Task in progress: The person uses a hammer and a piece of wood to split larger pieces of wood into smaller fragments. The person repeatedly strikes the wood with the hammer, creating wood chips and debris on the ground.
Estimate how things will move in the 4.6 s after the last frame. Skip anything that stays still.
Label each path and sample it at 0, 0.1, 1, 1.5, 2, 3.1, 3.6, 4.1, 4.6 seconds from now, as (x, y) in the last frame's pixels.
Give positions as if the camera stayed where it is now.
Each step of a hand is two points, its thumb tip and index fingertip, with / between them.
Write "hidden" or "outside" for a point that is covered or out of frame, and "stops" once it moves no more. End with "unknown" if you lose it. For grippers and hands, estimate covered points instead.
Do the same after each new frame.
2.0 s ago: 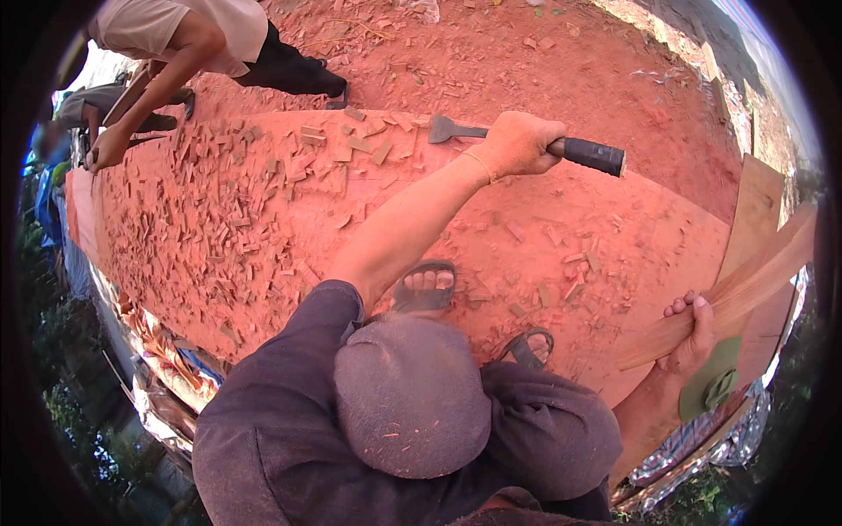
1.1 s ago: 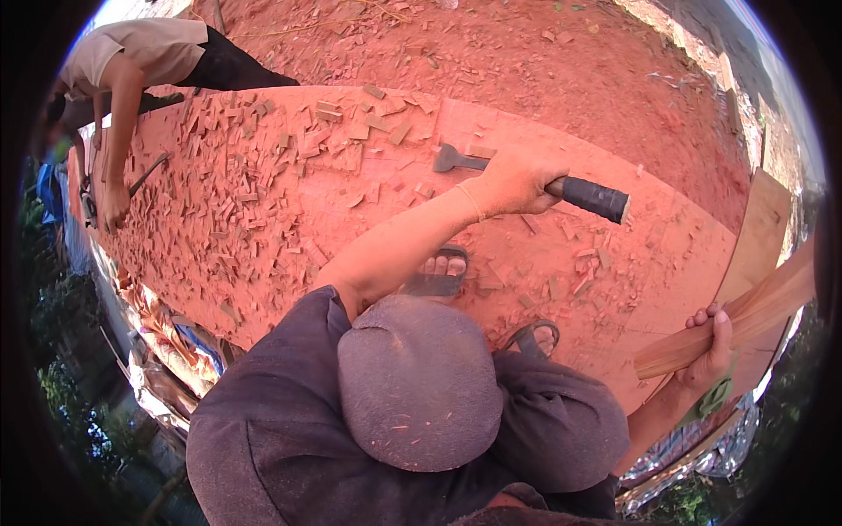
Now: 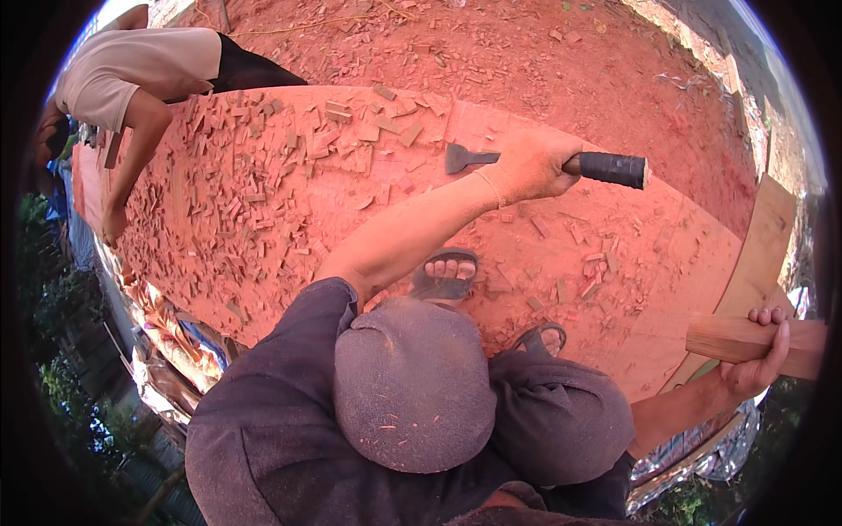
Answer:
wide metal chisel with black handle: (547, 163) (539, 209) (546, 167) (534, 163) (522, 179) (553, 157) (553, 124) (547, 133) (541, 145)
long wooden club: (758, 345) (757, 344) (727, 334) (696, 286) (643, 270) (740, 310) (661, 204) (750, 319) (690, 271)
left hand: (570, 182)/(563, 174) (562, 221)/(556, 213) (565, 180)/(559, 171) (554, 172)/(551, 165) (540, 192)/(534, 182) (574, 172)/(567, 161) (579, 135)/(568, 129) (570, 142)/(558, 135) (563, 159)/(555, 151)
right hand: (781, 332)/(778, 319) (782, 327)/(780, 315) (707, 327)/(712, 317) (653, 309)/(662, 300) (598, 314)/(605, 308) (713, 303)/(708, 298) (637, 244)/(641, 242) (759, 288)/(756, 275) (645, 309)/(650, 303)

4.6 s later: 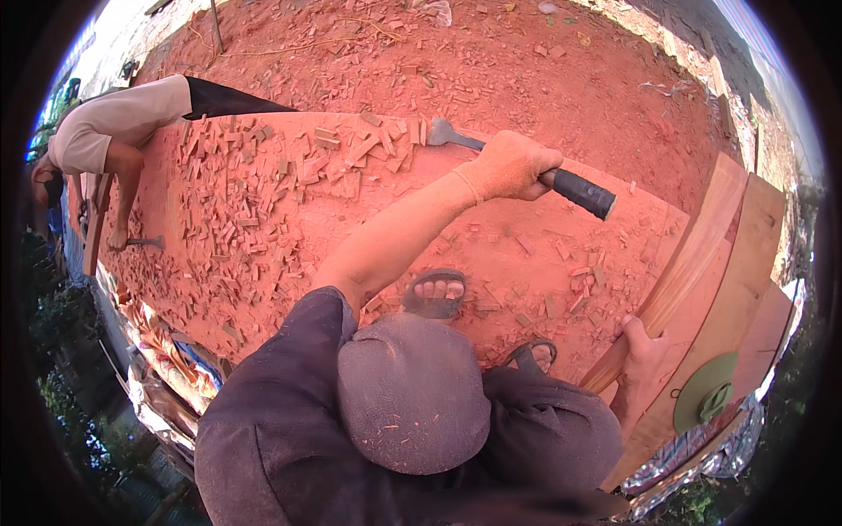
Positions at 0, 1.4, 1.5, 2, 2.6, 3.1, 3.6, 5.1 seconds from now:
wide metal chisel with black handle: (524, 166) (509, 164) (510, 164) (502, 207) (493, 197) (501, 175) (493, 178) (474, 186)
long wooden club: (676, 279) (628, 256) (695, 280) (650, 292) (604, 259) (723, 337) (699, 332) (709, 325)
left hand: (546, 178)/(537, 170) (533, 172)/(525, 165) (532, 172)/(524, 168) (521, 219)/(516, 212) (513, 209)/(513, 203) (524, 186)/(523, 176) (513, 187)/(505, 181) (491, 196)/(486, 187)
right hand: (632, 319)/(637, 313) (594, 310)/(601, 303) (643, 311)/(646, 306) (607, 334)/(613, 322) (575, 303)/(585, 299) (740, 312)/(739, 304) (683, 311)/(687, 300) (706, 302)/(711, 284)

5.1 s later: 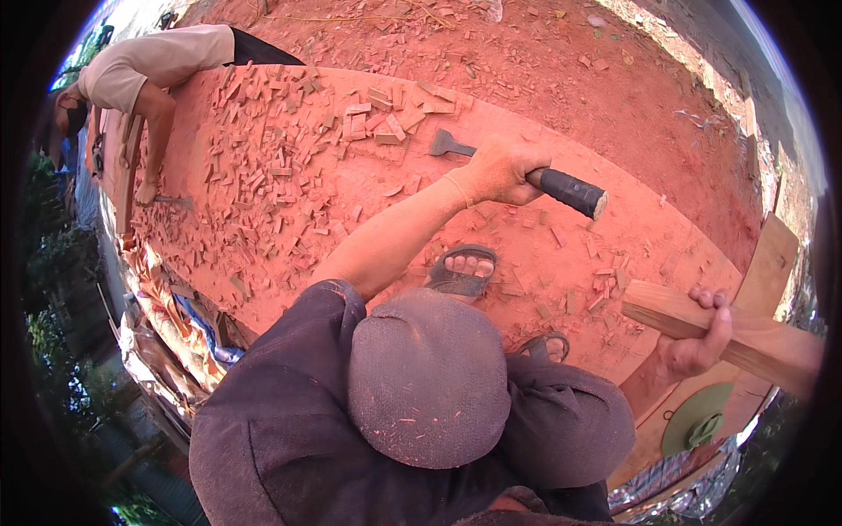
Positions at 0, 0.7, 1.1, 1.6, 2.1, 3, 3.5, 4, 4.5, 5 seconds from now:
wide metal chisel with black handle: (520, 170) (512, 160) (514, 156) (509, 144) (510, 125) (566, 133) (559, 128) (551, 156) (554, 127) (550, 128)
long wooden club: (724, 334) (616, 237) (741, 355) (699, 282) (608, 218) (725, 336) (728, 282) (709, 285) (640, 208) (639, 205)
left hand: (534, 182)/(531, 172) (533, 170)/(525, 163) (535, 170)/(527, 161) (526, 151)/(520, 144) (527, 124)/(521, 116) (592, 142)/(584, 137) (579, 138)/(573, 133) (571, 165)/(563, 156) (575, 137)/(568, 131) (571, 140)/(564, 134)
right hand: (724, 311)/(728, 296) (592, 278)/(601, 275) (762, 335)/(763, 318) (649, 308)/(654, 301) (583, 274)/(592, 262) (707, 323)/(702, 319) (698, 277)/(697, 276) (669, 304)/(669, 300) (617, 260)/(624, 258) (608, 247)/(616, 245)

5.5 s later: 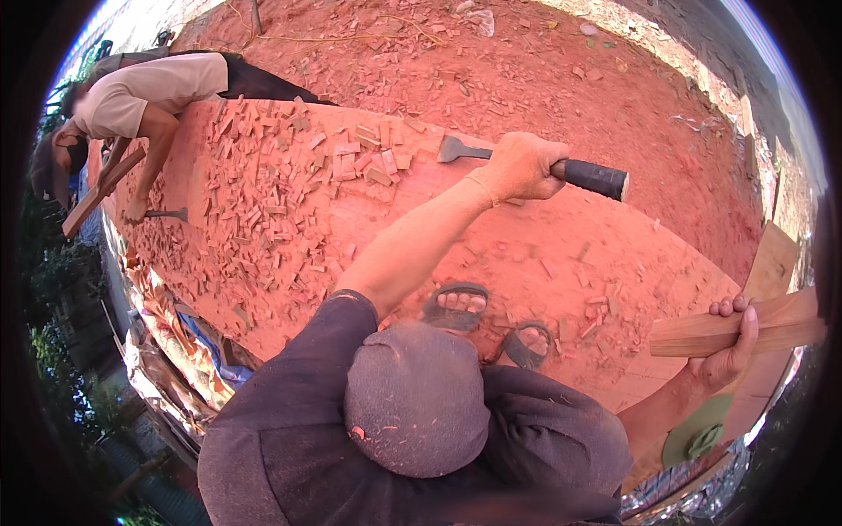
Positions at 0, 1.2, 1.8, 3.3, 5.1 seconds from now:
wide metal chisel with black handle: (537, 163) (542, 182) (540, 169) (529, 153) (521, 166)
long wooden club: (739, 329) (697, 300) (693, 274) (721, 311) (711, 287)
left hand: (561, 176)/(549, 170) (562, 193)/(555, 187) (562, 176)/(547, 172) (550, 163)/(537, 158) (541, 177)/(529, 173)
right hand: (749, 300)/(743, 293) (658, 320)/(663, 316) (648, 306)/(652, 302) (713, 291)/(713, 286) (664, 299)/(673, 288)

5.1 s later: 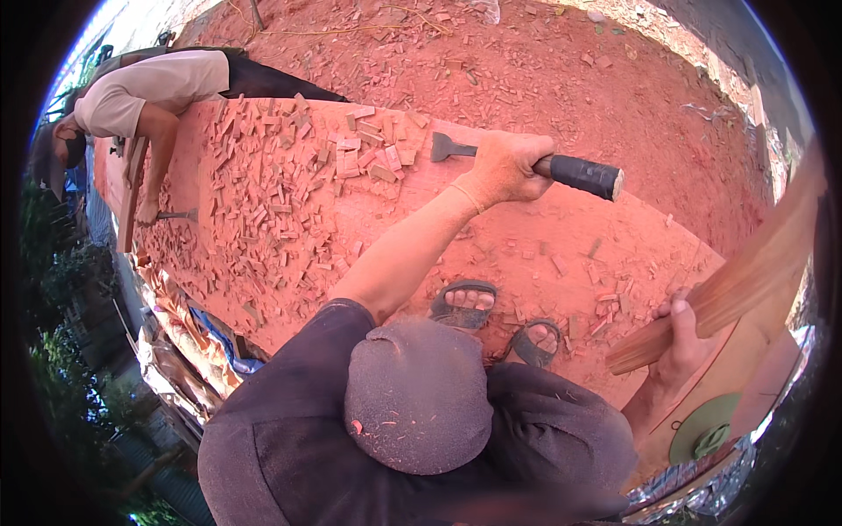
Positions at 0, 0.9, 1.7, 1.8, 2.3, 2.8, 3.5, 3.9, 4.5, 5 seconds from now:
wide metal chisel with black handle: (529, 160) (508, 163) (526, 134) (525, 133) (513, 156) (513, 151) (506, 158) (505, 153) (513, 124) (485, 161)
long wooden club: (724, 292) (607, 226) (634, 203) (676, 218) (650, 233) (754, 307) (612, 218) (717, 296) (748, 317) (634, 233)
left hand: (550, 172)/(538, 168) (531, 172)/(520, 162) (552, 137)/(542, 132) (549, 137)/(540, 133) (534, 166)/(527, 162) (536, 158)/(521, 154) (526, 163)/(516, 157) (524, 162)/(513, 157) (535, 134)/(524, 128) (509, 166)/(496, 159)
right hand: (676, 303)/(685, 291) (620, 285)/(628, 280) (619, 262)/(628, 252) (641, 274)/(650, 264) (611, 280)/(620, 274) (773, 284)/(776, 258) (586, 274)/(597, 270) (668, 272)/(678, 260) (732, 302)/(736, 289) (601, 291)/(609, 281)

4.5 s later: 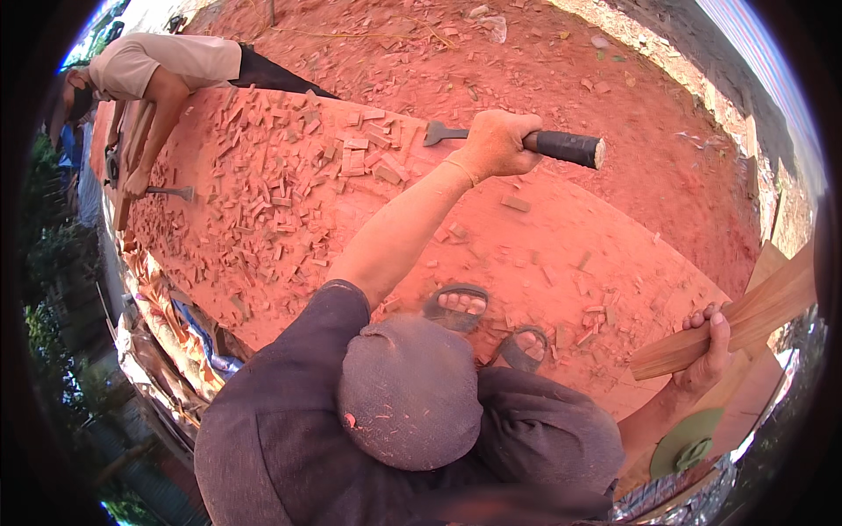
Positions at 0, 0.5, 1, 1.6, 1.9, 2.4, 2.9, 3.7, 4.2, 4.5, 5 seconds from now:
wide metal chisel with black handle: (516, 138) (487, 171) (515, 136) (510, 137) (507, 138) (488, 166) (512, 134) (417, 112) (500, 185) (501, 178) (493, 168)
long wooden club: (730, 323) (623, 246) (718, 265) (614, 174) (725, 256) (617, 246) (619, 212) (650, 318) (653, 313) (674, 318) (594, 238)
left hand: (536, 149)/(526, 143) (509, 177)/(498, 169) (536, 140)/(525, 135) (530, 147)/(521, 141) (527, 147)/(519, 142) (506, 172)/(499, 165) (523, 144)/(516, 137) (450, 110)/(440, 104) (523, 200)/(516, 191) (521, 192)/(512, 182) (518, 182)/(507, 172)
right hand: (715, 309)/(719, 298) (590, 299)/(597, 290) (707, 227)/(712, 215) (621, 221)/(630, 214) (683, 273)/(686, 263) (583, 299)/(590, 294) (603, 275)/(610, 265) (600, 355)/(602, 352) (608, 348)/(610, 340) (633, 348)/(639, 335) (579, 291)/(588, 285)

